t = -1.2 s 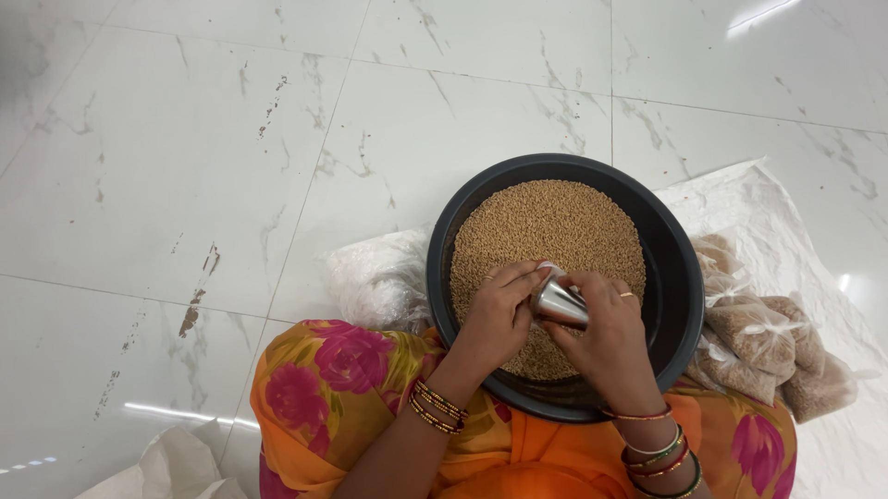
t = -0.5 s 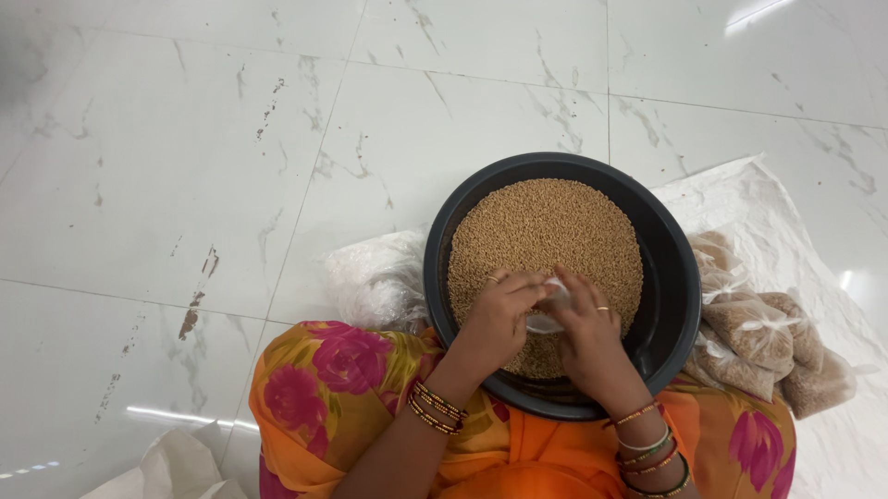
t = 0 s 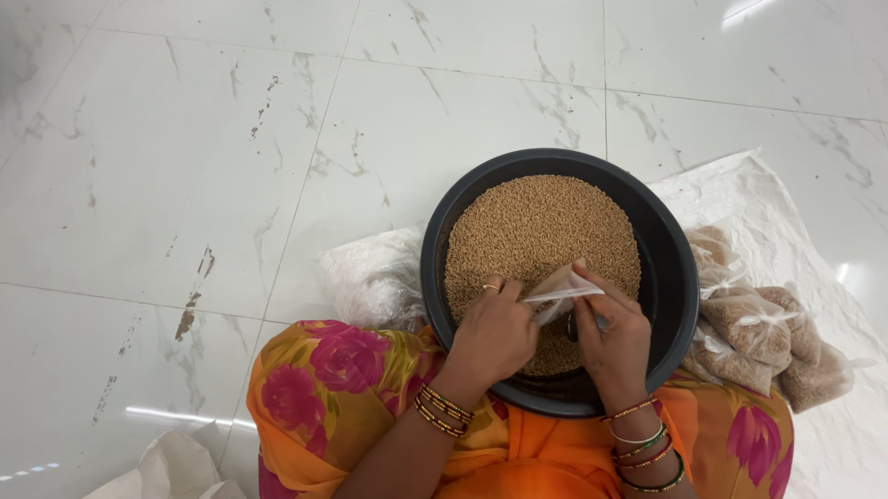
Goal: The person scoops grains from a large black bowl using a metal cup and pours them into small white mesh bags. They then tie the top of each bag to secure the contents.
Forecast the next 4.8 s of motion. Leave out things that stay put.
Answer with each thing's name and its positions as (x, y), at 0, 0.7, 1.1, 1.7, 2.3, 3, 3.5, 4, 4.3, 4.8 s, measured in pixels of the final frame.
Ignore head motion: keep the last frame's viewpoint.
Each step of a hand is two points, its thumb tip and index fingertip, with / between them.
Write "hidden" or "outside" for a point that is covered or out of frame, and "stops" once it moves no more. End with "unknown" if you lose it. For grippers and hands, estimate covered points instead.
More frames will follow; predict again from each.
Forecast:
small translucent white bag of grain: (556, 297) (556, 326) (575, 335) (554, 307) (576, 306) (557, 351) (547, 336) (549, 327) (552, 346) (555, 334)
left hand: (530, 321)/(521, 317) (531, 295)/(541, 286) (533, 323)/(570, 293) (522, 288)/(532, 283) (557, 339)/(561, 331) (554, 313)/(546, 313) (539, 305)/(540, 301) (543, 322)/(543, 299) (548, 316)/(550, 306) (566, 328)/(569, 305)
right hand: (577, 296)/(577, 292) (588, 296)/(596, 309) (613, 296)/(615, 291) (588, 306)/(582, 282) (596, 297)/(595, 305) (553, 333)/(573, 338) (549, 327)/(555, 308) (554, 323)/(555, 316) (564, 321)/(561, 343) (581, 315)/(563, 312)

